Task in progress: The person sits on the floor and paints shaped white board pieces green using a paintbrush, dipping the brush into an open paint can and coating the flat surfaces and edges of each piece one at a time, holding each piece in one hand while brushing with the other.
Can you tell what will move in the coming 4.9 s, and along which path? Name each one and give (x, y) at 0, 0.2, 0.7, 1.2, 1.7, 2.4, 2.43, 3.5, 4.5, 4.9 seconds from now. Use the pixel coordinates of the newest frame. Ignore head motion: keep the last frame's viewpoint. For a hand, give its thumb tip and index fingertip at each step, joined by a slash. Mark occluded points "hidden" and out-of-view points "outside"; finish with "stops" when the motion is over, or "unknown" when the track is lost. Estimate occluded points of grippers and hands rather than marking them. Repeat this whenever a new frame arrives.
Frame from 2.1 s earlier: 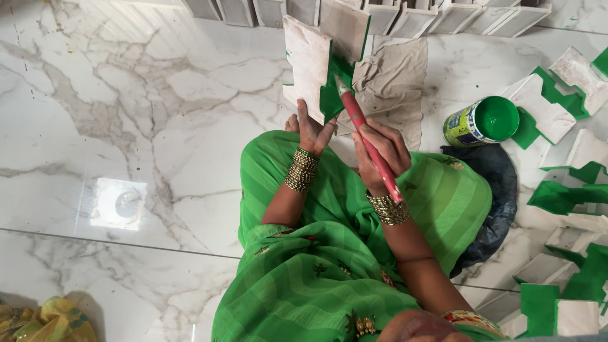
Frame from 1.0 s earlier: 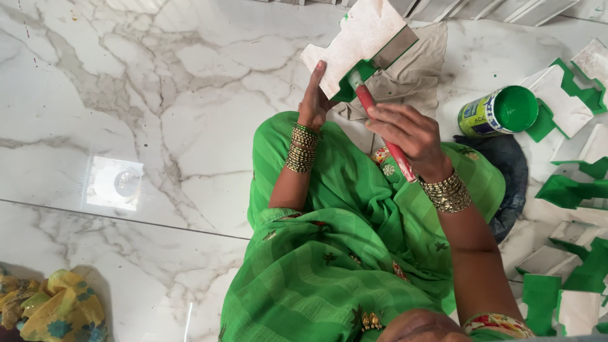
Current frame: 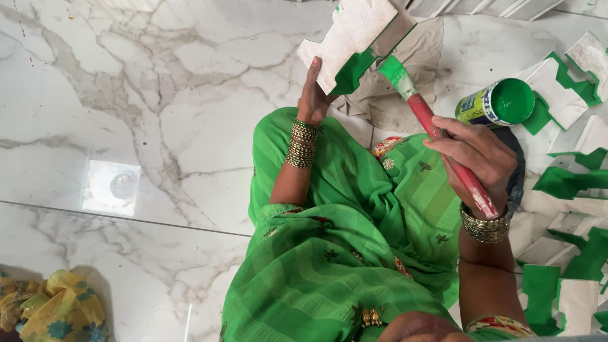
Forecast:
white and green notched board holder: (355, 40) (353, 38) (350, 40) (349, 39) (351, 38) (349, 38) (349, 37) (347, 40) stops
red-handled paintbrush: (437, 133) (434, 126) (406, 98) (388, 89) (394, 94) (374, 86) (374, 84) (379, 98) (385, 95) (367, 86)
right hand: (437, 140)/(433, 138) (428, 138)/(432, 134) (393, 99)/(405, 88) (378, 87)/(384, 77) (384, 96)/(392, 86) (366, 83)/(369, 73) (366, 83)/(370, 73) (373, 101)/(378, 92) (375, 94)/(384, 86) (360, 84)/(363, 75)

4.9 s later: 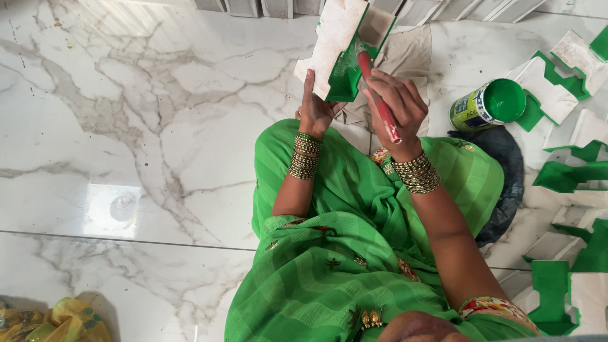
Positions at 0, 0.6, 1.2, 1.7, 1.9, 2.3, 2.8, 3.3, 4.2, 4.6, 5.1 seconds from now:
red-handled paintbrush: (375, 90) (373, 97) (366, 95) (378, 89) (364, 84) (378, 105) (427, 113) (606, 139) (550, 117) (533, 111) (548, 122)
right hand: (367, 89)/(372, 80) (366, 95)/(368, 87) (361, 93)/(360, 86) (369, 86)/(376, 79) (352, 80)/(357, 72) (371, 106)/(375, 99) (418, 108)/(425, 104) (590, 131)/(606, 132) (543, 110)/(555, 115) (525, 105)/(536, 110) (546, 113)/(553, 120)

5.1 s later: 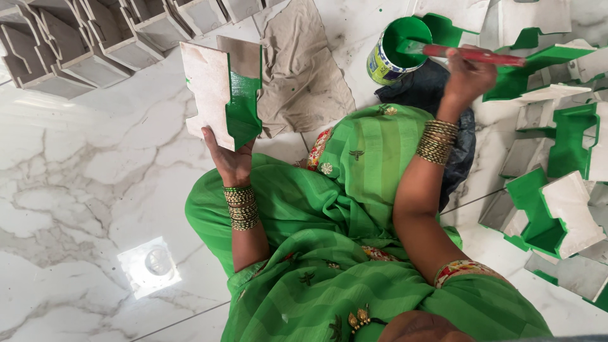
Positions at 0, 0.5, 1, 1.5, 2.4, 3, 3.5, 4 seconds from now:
white and green notched board holder: (224, 93) (222, 94) (219, 93) (218, 94) (222, 86) (249, 89) stops
red-handled paintbrush: (458, 53) (469, 61) (472, 71) (479, 69) (442, 59) (302, 164) (300, 163) (306, 173)
left hand: (200, 132)/(215, 114) (199, 133)/(213, 115) (198, 136)/(213, 115) (199, 138)/(214, 115) (211, 133)/(227, 111) (235, 143)/(248, 111) stops
right hand: (452, 45)/(463, 48) (467, 59)/(481, 53) (476, 76)/(492, 70) (486, 77)/(498, 70) (451, 72)/(468, 74) (296, 170)/(315, 169) (291, 167)/(308, 164) (301, 178)/(319, 178)

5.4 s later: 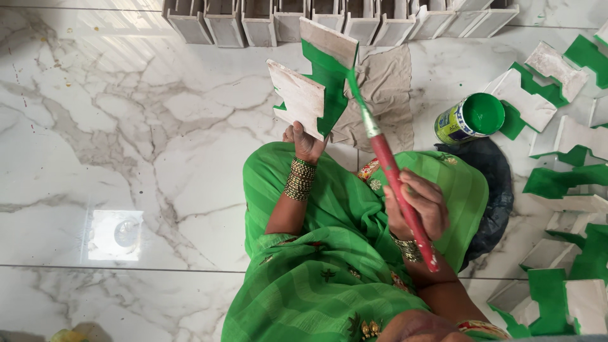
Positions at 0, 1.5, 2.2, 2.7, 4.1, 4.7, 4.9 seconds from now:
white and green notched board holder: (313, 81) (317, 80) (308, 78) (295, 83) (331, 93) (336, 96) (333, 92)
red-handled paintbrush: (389, 168) (406, 159) (420, 151) (461, 156) (397, 137) (389, 134) (394, 142)
left hand: (293, 122)/(311, 99) (295, 121)/(308, 99) (292, 120)/(304, 97) (271, 110)/(286, 99) (295, 128)/(301, 109) stops
right hand: (383, 182)/(404, 187) (399, 169)/(417, 177) (412, 163)/(434, 168) (453, 170)/(476, 172) (393, 157)/(409, 162) (385, 150)/(399, 154) (388, 159)/(400, 165)

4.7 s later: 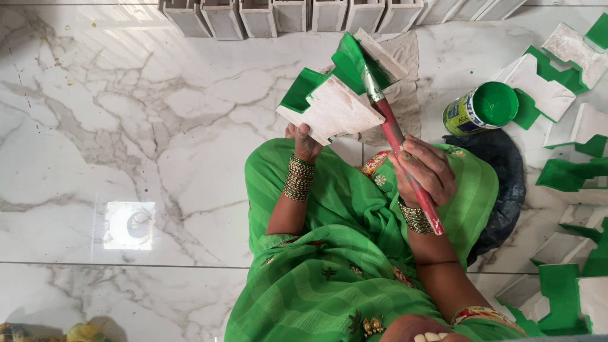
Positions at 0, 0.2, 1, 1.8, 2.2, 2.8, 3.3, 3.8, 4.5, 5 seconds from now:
white and green notched board holder: (340, 89) (336, 85) (333, 86) (317, 93) (315, 104) (322, 110) (324, 112) (323, 112) (316, 105) (317, 102)
red-handled paintbrush: (394, 135) (400, 144) (396, 145) (440, 152) (452, 174) (469, 167) (473, 173) (474, 179) (437, 208) (414, 192)
left hand: (302, 126)/(307, 103) (299, 124)/(303, 102) (295, 123)/(303, 100) (277, 123)/(281, 93) (273, 124)/(273, 92) (279, 127)/(280, 97) (281, 128)/(282, 97) (279, 127)/(281, 98) (272, 124)/(277, 95) (271, 122)/(277, 95)
right hand: (390, 151)/(405, 156) (393, 161)/(406, 168) (392, 160)/(406, 167) (433, 172)/(460, 176) (442, 176)/(469, 179) (454, 176)/(478, 179) (457, 179)/(480, 184) (461, 184)/(493, 189) (432, 218)/(441, 215) (412, 203)/(421, 201)

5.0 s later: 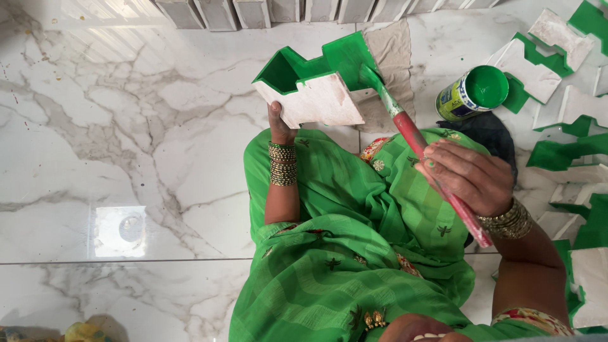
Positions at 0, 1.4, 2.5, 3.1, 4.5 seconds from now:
white and green notched board holder: (318, 83) (312, 79) (272, 80) (272, 79) (269, 75)
red-handled paintbrush: (424, 154) (458, 187) (518, 96) (506, 94) (520, 132)
left hand: (273, 103)/(278, 78) (266, 98)/(278, 78) (241, 105)/(258, 83) stops
right hand: (421, 166)/(432, 160) (446, 191)/(463, 193) (503, 94)/(519, 89) (493, 93)/(505, 87) (535, 130)/(543, 134)

